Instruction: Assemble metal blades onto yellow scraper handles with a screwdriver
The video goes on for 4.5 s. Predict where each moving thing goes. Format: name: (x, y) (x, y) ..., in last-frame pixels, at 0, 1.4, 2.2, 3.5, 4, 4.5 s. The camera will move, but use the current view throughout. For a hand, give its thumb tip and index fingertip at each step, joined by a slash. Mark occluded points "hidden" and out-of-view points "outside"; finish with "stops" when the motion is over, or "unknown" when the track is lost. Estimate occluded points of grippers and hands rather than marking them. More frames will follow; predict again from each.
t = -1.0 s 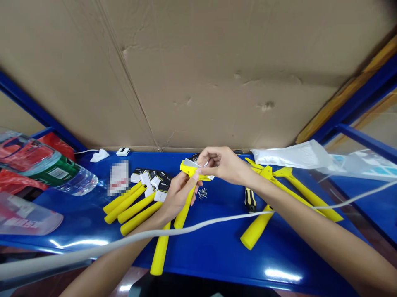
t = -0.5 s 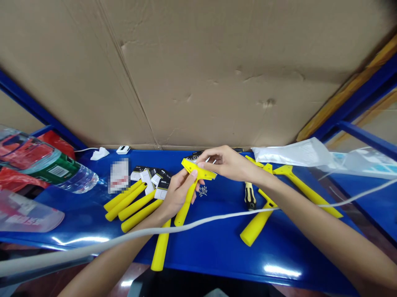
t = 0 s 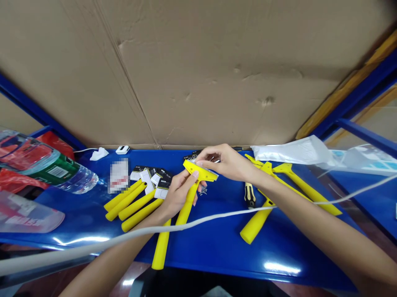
yellow scraper handle: (190, 195) (194, 195) (186, 186) (187, 200) (190, 202) (193, 210)
metal scraper blade: (202, 165) (199, 163) (183, 154) (189, 167) (194, 168) (198, 174)
left hand: (200, 170)/(202, 178) (199, 170)/(203, 176) (185, 161)/(188, 168) (191, 173)/(195, 176) (193, 176)/(199, 178) (201, 183)/(207, 185)
right hand: (196, 163)/(196, 166) (195, 161)/(198, 167) (235, 182)/(245, 181) (205, 190)/(203, 192) (222, 176)/(219, 177) (213, 187)/(207, 189)

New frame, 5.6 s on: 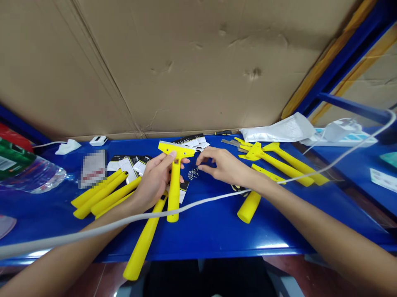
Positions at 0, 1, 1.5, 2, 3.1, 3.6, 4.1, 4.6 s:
yellow scraper handle: (175, 181) (179, 192) (180, 213) (178, 215) (168, 196) (179, 182) (184, 172) (183, 176)
metal scraper blade: (178, 145) (188, 153) hidden hidden (197, 161) (208, 169) hidden hidden
left hand: (179, 152)/(179, 160) (187, 160)/(191, 164) (203, 179)/(206, 191) (202, 180)/(205, 190) (192, 165)/(194, 177) (201, 185)/(194, 151) (185, 189)/(201, 173) (178, 185)/(198, 178)
right hand: (200, 166)/(198, 167) (202, 163)/(198, 166) (197, 170)/(195, 172) (206, 176)/(194, 181) (210, 166)/(189, 168) (210, 173)/(197, 172) (211, 171)/(198, 173) (206, 168)/(201, 170)

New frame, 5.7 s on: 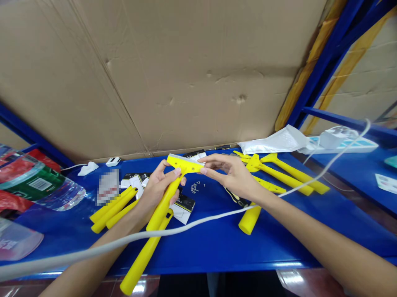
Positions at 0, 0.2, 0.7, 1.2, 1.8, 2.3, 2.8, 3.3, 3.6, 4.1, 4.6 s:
yellow scraper handle: (169, 194) (169, 196) (168, 198) (164, 197) (159, 188) (164, 193) (164, 195) (164, 195) stops
metal scraper blade: (187, 159) (187, 161) (187, 162) (182, 158) (172, 153) (176, 156) (175, 157) (179, 158) (177, 156) (180, 159) (176, 157)
yellow and black screwdriver: (232, 194) (232, 194) (232, 194) (232, 194) (232, 194) (232, 194) (232, 194) (232, 194) (232, 194) (224, 167) (219, 152)
left hand: (183, 168)/(176, 166) (184, 169)/(179, 168) (184, 172)/(180, 169) (179, 170)/(174, 165) (169, 164)/(166, 159) (176, 165)/(174, 164) (178, 167)/(174, 169) (175, 165)/(174, 165) (173, 164)/(171, 166) (177, 166)/(173, 168) (176, 165)/(171, 169)
right hand: (200, 171)/(197, 163) (200, 172)/(198, 164) (198, 178)/(202, 168) (203, 174)/(202, 175) (205, 181)/(204, 185) (191, 162)/(189, 167) (187, 167)/(188, 168) (190, 155)/(195, 154) (216, 188)/(223, 179) (213, 161)/(212, 156) (220, 156)/(220, 145)

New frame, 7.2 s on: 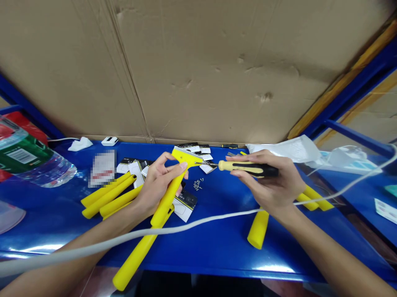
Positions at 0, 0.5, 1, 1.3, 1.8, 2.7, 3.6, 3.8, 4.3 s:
right hand: (230, 173)/(249, 163) (232, 171)/(247, 151) (229, 178)/(244, 159) (232, 174)/(250, 155) (230, 176)/(244, 158) (237, 167)/(251, 160) (234, 173)/(244, 170) (231, 177)/(240, 166) (230, 175)/(238, 166)

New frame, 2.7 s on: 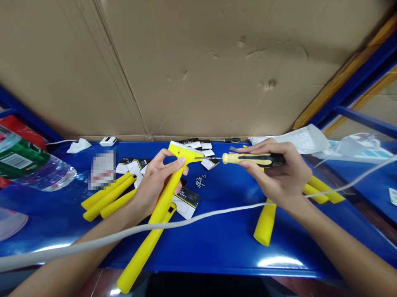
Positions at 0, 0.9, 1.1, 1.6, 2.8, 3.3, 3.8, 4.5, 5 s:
yellow and black screwdriver: (242, 159) (239, 164) (234, 164) (233, 165) (233, 163) (233, 163) (232, 164) stops
right hand: (240, 162)/(255, 153) (237, 169)/(247, 165) (234, 173)/(243, 161) (232, 170)/(240, 161) (232, 168)/(240, 156) (234, 171)/(243, 155) (233, 172)/(238, 162) (227, 172)/(236, 164) (227, 170)/(239, 166)

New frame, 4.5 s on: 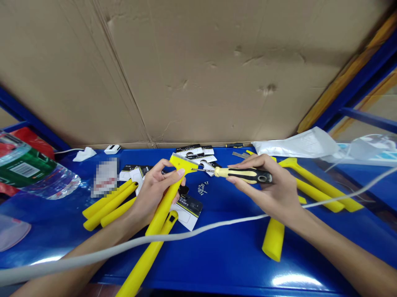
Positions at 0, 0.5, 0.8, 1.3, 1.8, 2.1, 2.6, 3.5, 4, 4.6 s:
yellow scraper handle: (167, 198) (167, 198) (167, 198) (166, 197) (160, 191) (161, 192) (162, 193) (167, 205) (168, 211) (167, 210)
metal scraper blade: (185, 158) (186, 157) (186, 157) (185, 154) (174, 146) (176, 149) (179, 150) hidden hidden hidden
yellow and black screwdriver: (234, 173) (236, 173) (236, 174) (240, 164) (229, 134) (212, 169) (211, 172) (204, 161) (204, 159) (205, 163)
left hand: (186, 169)/(175, 169) (187, 170)/(173, 169) (187, 171)/(174, 170) (184, 169)/(172, 168) (171, 161)/(165, 157) (173, 162)/(169, 158) (176, 164)/(172, 160) (188, 173)/(184, 174) (191, 177)/(188, 180) (189, 174)/(189, 178)
right hand: (230, 178)/(239, 169) (230, 177)/(242, 172) (231, 176)/(245, 174) (237, 159)/(248, 165) (224, 121)/(235, 119) (210, 182)/(210, 178) (209, 184)/(208, 185) (190, 170)/(192, 170) (185, 181)/(197, 172) (191, 172)/(192, 175)

